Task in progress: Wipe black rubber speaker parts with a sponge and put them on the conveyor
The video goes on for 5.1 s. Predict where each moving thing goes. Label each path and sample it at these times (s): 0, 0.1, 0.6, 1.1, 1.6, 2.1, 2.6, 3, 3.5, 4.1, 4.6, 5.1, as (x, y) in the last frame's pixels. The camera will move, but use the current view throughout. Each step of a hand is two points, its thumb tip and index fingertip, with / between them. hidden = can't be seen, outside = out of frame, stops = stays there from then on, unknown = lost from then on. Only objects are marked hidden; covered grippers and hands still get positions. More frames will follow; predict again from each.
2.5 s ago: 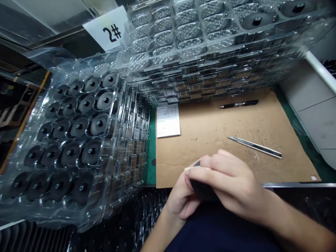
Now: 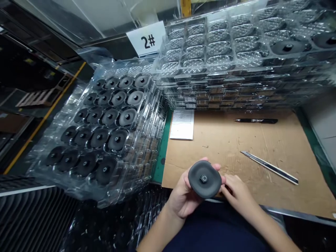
black rubber speaker part: (204, 179) (205, 181) (215, 193) (216, 194) (204, 182) (203, 179) (203, 171) (199, 171) (206, 177) (207, 171) (200, 167) (200, 166)
cream wedge sponge: (220, 168) (222, 169) (230, 172) (213, 176) (222, 185) (221, 182) (228, 177) (222, 183) (226, 166) stops
silver utility knife: (270, 167) (270, 167) (270, 167) (270, 167) (270, 167) (270, 167) (270, 167) (270, 167) (270, 167) (252, 179) (235, 182) (261, 175)
left hand: (191, 178)/(206, 161) (191, 181)/(208, 162) (203, 197)/(216, 171) (203, 190)/(215, 183) (192, 185)/(202, 165) (198, 185)/(200, 162) (196, 177)/(198, 156) (194, 175)/(197, 157) (193, 173)/(203, 156) (217, 185)/(194, 155) (211, 177)/(188, 156) (212, 178)/(187, 153)
right hand: (219, 182)/(214, 181) (219, 183)/(213, 181) (234, 171)/(227, 164) (233, 185)/(214, 176) (225, 178)/(218, 174) (226, 188)/(211, 180) (232, 174)/(225, 168) (226, 179)/(215, 172) (246, 165)/(243, 154) (246, 179)/(243, 169) (236, 189)/(229, 177) (256, 178)/(250, 167)

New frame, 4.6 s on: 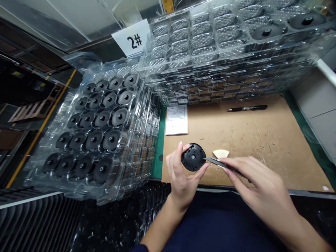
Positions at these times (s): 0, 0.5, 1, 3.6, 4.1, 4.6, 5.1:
black rubber speaker part: (193, 157) (194, 156) (203, 173) (133, 65) stops
black rubber speaker part: hidden hidden hidden hidden (225, 187) (191, 156) (191, 151)
cream wedge sponge: (221, 154) (221, 154) (221, 154) (221, 154) (221, 154) (215, 158) (196, 157)
silver utility knife: (226, 167) (251, 157) (275, 151) stops
left hand: (205, 166)/(179, 146) (206, 166)/(178, 144) (206, 174)/(200, 177) (235, 248)/(244, 208) (229, 201)/(223, 167) (184, 157)/(185, 147) (190, 153)/(187, 145)
right hand: (229, 173)/(221, 162) (247, 161)/(241, 152) (241, 151)/(235, 144) unknown

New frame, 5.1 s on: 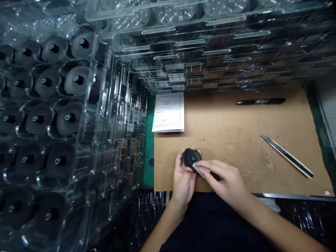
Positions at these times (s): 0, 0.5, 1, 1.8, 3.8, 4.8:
black rubber speaker part: (192, 159) (191, 159) (191, 158) (193, 159) hidden (215, 210)
cream wedge sponge: (198, 169) (197, 166) (204, 143) (207, 169) outside (216, 218)
right hand: (204, 163)/(197, 158) (205, 165)/(196, 159) (206, 150)/(199, 145) (211, 163)/(203, 161) outside/(221, 248) (229, 233)/(208, 222)

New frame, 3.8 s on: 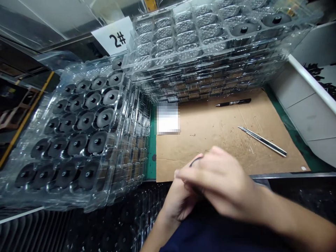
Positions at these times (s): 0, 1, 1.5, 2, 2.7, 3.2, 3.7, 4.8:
black rubber speaker part: hidden (194, 166) (196, 171) (196, 175) (201, 172) (196, 180) (193, 165) (191, 172)
cream wedge sponge: (178, 173) (186, 155) (192, 160) (208, 145) (195, 160) (185, 167) (214, 152) (209, 145)
right hand: (202, 169)/(186, 165) (195, 165)/(183, 161) (206, 167)/(192, 166) (214, 147)/(203, 144) (206, 166)/(191, 163) (201, 170)/(185, 168) (217, 152)/(210, 147) (212, 143)/(204, 139)

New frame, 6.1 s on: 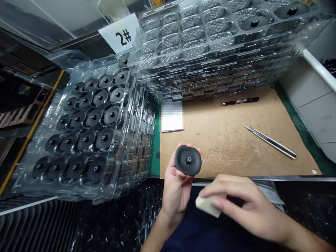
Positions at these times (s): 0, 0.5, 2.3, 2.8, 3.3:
black rubber speaker part: (188, 160) (199, 161) (185, 162) (198, 148) (198, 144)
cream wedge sponge: (208, 205) (210, 154) (212, 143) stops
left hand: (185, 166)/(182, 147) (192, 166)/(190, 147) (169, 155)/(190, 147) (203, 159)/(179, 130) (209, 157)/(184, 126)
right hand: (214, 196)/(200, 191) (216, 166)/(206, 150) unknown

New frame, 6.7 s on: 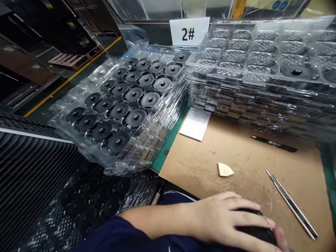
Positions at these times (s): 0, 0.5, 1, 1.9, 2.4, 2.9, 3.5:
black rubber speaker part: (255, 228) (212, 168) (201, 152) (202, 152) (202, 154) (212, 175) (226, 197)
cream wedge sponge: (225, 170) (225, 168) (220, 161) (209, 156) (204, 166) (210, 167) (222, 201)
left hand: (253, 247)/outside (216, 181)/(213, 157) (198, 152)/(195, 146) (201, 155)/(196, 148) (201, 156)/(197, 148) (211, 177)/(211, 163) (229, 218)/(223, 176)
right hand: (270, 222)/(247, 210) (230, 175)/(226, 169) (220, 160)/(217, 155) (211, 158)/(206, 155) (211, 160)/(206, 156) (216, 179)/(208, 170) (232, 217)/(226, 209)

